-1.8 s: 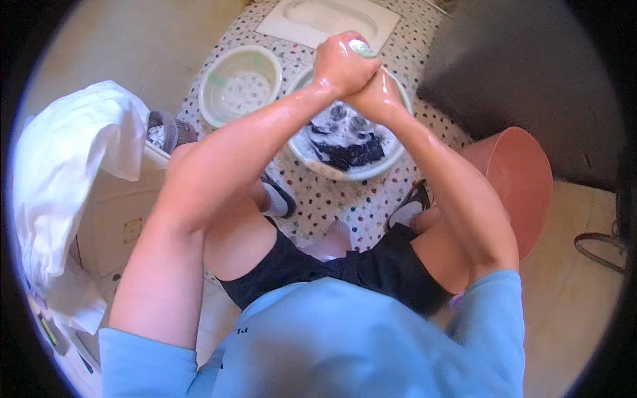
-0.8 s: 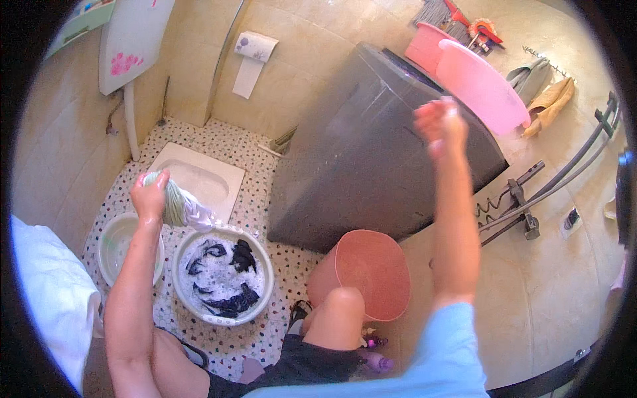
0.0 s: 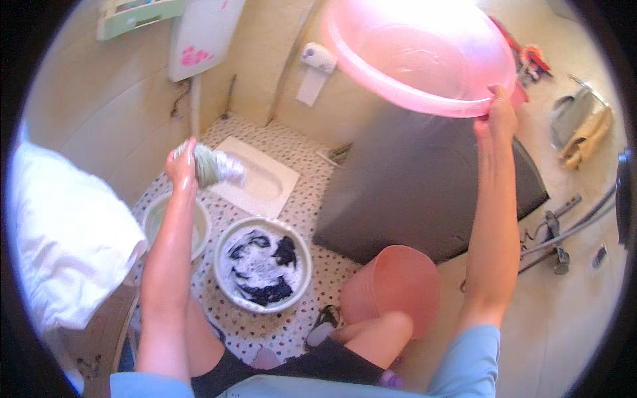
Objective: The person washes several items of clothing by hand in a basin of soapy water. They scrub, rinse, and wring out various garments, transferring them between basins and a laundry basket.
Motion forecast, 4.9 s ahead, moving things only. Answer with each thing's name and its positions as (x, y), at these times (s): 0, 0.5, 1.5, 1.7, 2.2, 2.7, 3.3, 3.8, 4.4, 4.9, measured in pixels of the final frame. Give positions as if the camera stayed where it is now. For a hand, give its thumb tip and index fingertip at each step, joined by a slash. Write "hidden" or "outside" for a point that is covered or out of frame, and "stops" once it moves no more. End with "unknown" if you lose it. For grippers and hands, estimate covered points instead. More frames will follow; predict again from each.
light green and white garment: (213, 166) (212, 159) (201, 208) stops
translucent pink basin: (418, 55) (237, 190) (216, 196) (195, 218) stops
small white basin with green marks: (174, 227) (174, 227) (162, 237) (166, 224) (383, 193) (414, 295) (396, 291) stops
dark garment with white and green stripes: (264, 289) (264, 289) (264, 289) (264, 289) (264, 289) hidden hidden hidden (291, 225) (306, 210)
left hand: (193, 141)/(186, 145) (174, 133)/(165, 136) (162, 276)/(164, 273) (159, 268)/(162, 264) (191, 250)/(187, 246) (164, 295)/(162, 290) (226, 211)/(223, 214) (260, 282)/(255, 275) (295, 235)/(285, 228) (305, 149)/(290, 144)
right hand: (496, 81)/(493, 82) (285, 181)/(285, 183) (218, 215)/(216, 223) (217, 214)/(200, 231) (418, 247)/(436, 225) (429, 325)/(441, 313) (365, 239)/(364, 237) (264, 275)/(264, 272) (309, 182)/(306, 188) (351, 165)/(365, 158)

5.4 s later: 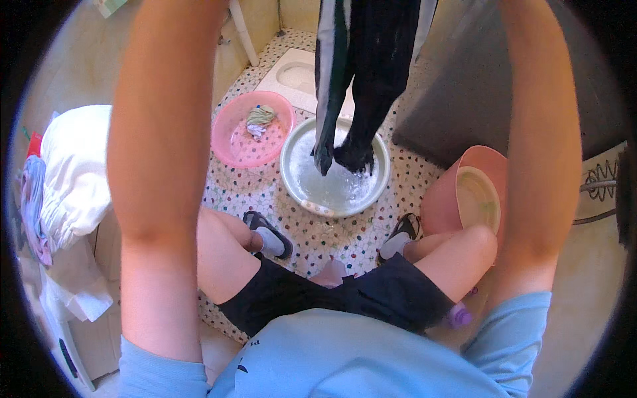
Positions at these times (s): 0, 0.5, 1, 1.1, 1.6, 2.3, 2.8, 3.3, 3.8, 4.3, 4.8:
dark garment with white and green stripes: (366, 65) (343, 161) (339, 217) (344, 217) (334, 167) (338, 103) (369, 116) (352, 124) (350, 127) (330, 136) (348, 163)

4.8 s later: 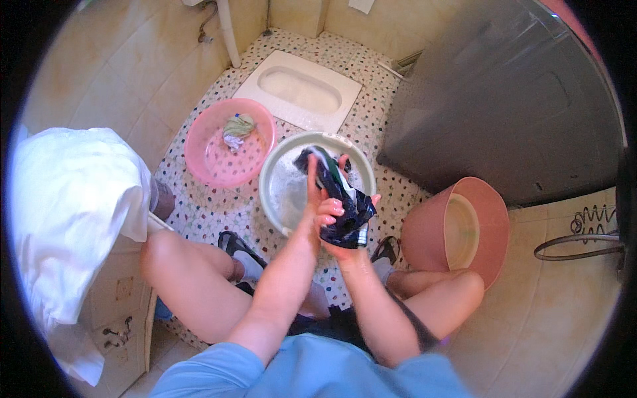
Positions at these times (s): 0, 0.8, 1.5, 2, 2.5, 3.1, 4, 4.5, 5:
dark garment with white and green stripes: (340, 199) (329, 168) (317, 162) (316, 178) (304, 196) (326, 220) (329, 205) (334, 220) (336, 215)
left hand: (326, 163)/(341, 167) (312, 127)/(334, 144) (346, 168)/(352, 163) (328, 169)/(319, 171) (329, 206)/(305, 179) (321, 173)/(339, 171) (294, 144)/(328, 164) (310, 149)/(346, 149) (335, 163)/(328, 157)
right hand: (381, 196)/(333, 183) (331, 165)/(320, 173) (329, 197)/(322, 208) (316, 202)/(325, 194) (322, 171)/(307, 172) (363, 202)/(336, 197) (347, 173)/(333, 188) (377, 188)/(348, 194) (318, 200)/(333, 203)

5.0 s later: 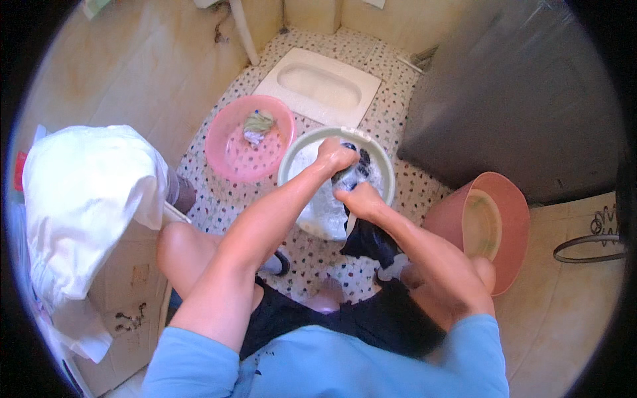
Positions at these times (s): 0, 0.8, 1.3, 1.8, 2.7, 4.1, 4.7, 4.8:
dark garment with white and green stripes: (356, 209) (281, 110) (258, 136) stops
plain black garment: (363, 159) (361, 164) (360, 167) (345, 175) (369, 153) (349, 170) (341, 206) (344, 195)
left hand: (353, 156)/(347, 150) (267, 180)/(276, 187) (292, 181)/(293, 182) (334, 196)/(325, 179) (347, 187)/(354, 149) (344, 173)/(337, 153) (336, 205)/(335, 201) (337, 205)/(335, 195)
right hand: (336, 193)/(352, 197) (253, 87)/(270, 86) (357, 185)/(372, 171) (359, 159)/(366, 167) (388, 112)/(384, 117) (357, 171)/(365, 167) (341, 194)/(347, 189) (346, 192)/(351, 188)

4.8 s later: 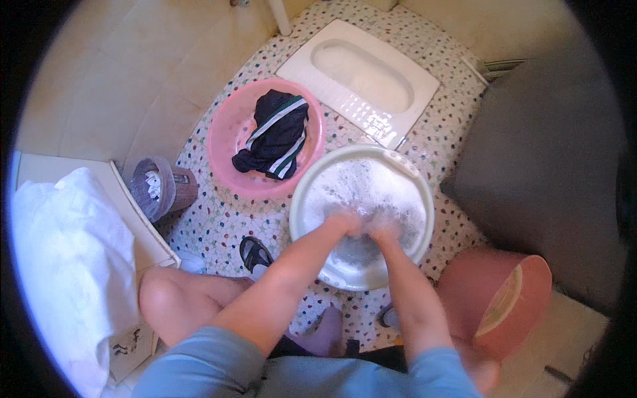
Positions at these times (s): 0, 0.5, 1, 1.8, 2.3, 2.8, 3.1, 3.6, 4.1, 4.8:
plain black garment: (364, 227) (364, 214) (426, 191) (383, 233) (372, 265) (356, 226) (352, 199) (333, 267) (368, 300) (350, 259)
left hand: (353, 233)/(354, 218) (368, 250)/(370, 217) (387, 219)/(384, 201) (399, 274)/(389, 231) (350, 241)/(383, 230) (383, 228)/(377, 226) (361, 221)/(350, 213) (396, 249)/(363, 231) (388, 256)/(418, 253) (369, 223)/(355, 217)
right hand: (367, 219)/(374, 213) (374, 265)/(380, 250) (556, 206)/(547, 201) (418, 248)/(377, 219) (421, 308)/(388, 293) (353, 271)/(350, 270) (328, 262)/(346, 257) (392, 254)/(352, 235) (418, 318)/(392, 317) (328, 269)/(340, 258)

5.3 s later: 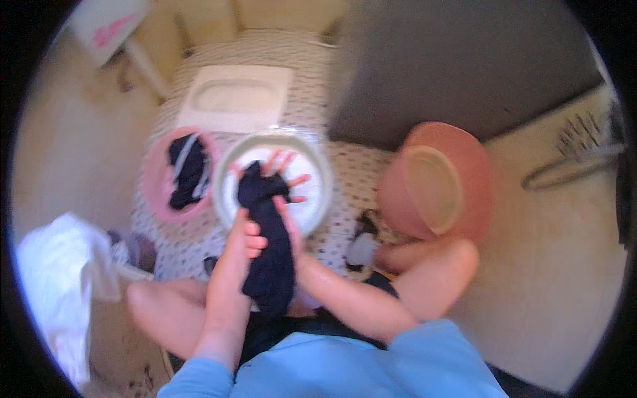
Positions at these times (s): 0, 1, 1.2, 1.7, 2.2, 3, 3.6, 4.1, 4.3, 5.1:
plain black garment: (267, 239) (197, 178) (161, 165) stops
large pale green wash basin: (274, 185) (274, 185) (274, 185) (275, 184) (266, 141) (260, 115) (253, 110) (259, 131) (262, 137) (277, 114)
left hand: (238, 167)/(274, 163) (163, 165)/(173, 167) (180, 203)/(187, 207) (235, 223)/(242, 226) (226, 170)/(233, 176) (212, 125)/(221, 126) (207, 118)/(213, 117) (214, 151)/(219, 150) (219, 161)/(225, 162) (230, 141)/(237, 146)
right hand: (281, 198)/(252, 213) (170, 158)/(183, 158) (224, 158)/(238, 148) (325, 203)/(334, 202) (316, 142)/(321, 145) (296, 81)/(298, 84) (282, 66)/(284, 71) (301, 144)/(302, 144) (301, 148)/(305, 146) (302, 92)/(310, 93)

